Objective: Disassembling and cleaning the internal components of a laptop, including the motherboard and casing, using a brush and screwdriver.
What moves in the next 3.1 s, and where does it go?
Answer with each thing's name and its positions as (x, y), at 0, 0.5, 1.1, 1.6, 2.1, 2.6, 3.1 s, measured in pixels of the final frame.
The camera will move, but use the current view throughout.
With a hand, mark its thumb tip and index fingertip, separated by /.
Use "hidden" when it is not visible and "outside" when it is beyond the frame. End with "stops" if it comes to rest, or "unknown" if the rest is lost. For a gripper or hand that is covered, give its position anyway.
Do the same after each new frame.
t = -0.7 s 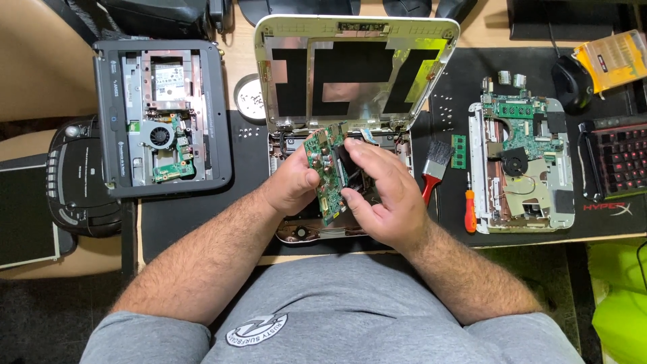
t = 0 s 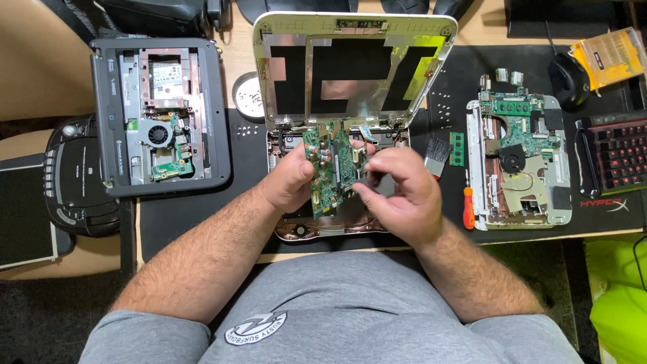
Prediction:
green laptop motherboard: (333, 168) (312, 146) (317, 147) (319, 148) (316, 145) (346, 219) (337, 178)
small black plastic piece: (374, 179) (412, 163) hidden hidden hidden hidden hidden
thin metal tool: (439, 205) (439, 205) (439, 205) (439, 205) (439, 205) (512, 184) (588, 162)
left hand: (315, 169)/(353, 134) (271, 137)/(335, 123) (271, 132)/(341, 121) (275, 133)/(346, 128) (265, 133)/(343, 118) (321, 207)/(381, 209) (295, 165)/(374, 167)
right hand: (355, 182)/(370, 163) (420, 151)/(428, 133) (443, 138)/(439, 138) (505, 161)/(497, 144) (441, 216)/(445, 197) (426, 208)/(430, 201) (583, 174)/(584, 159)

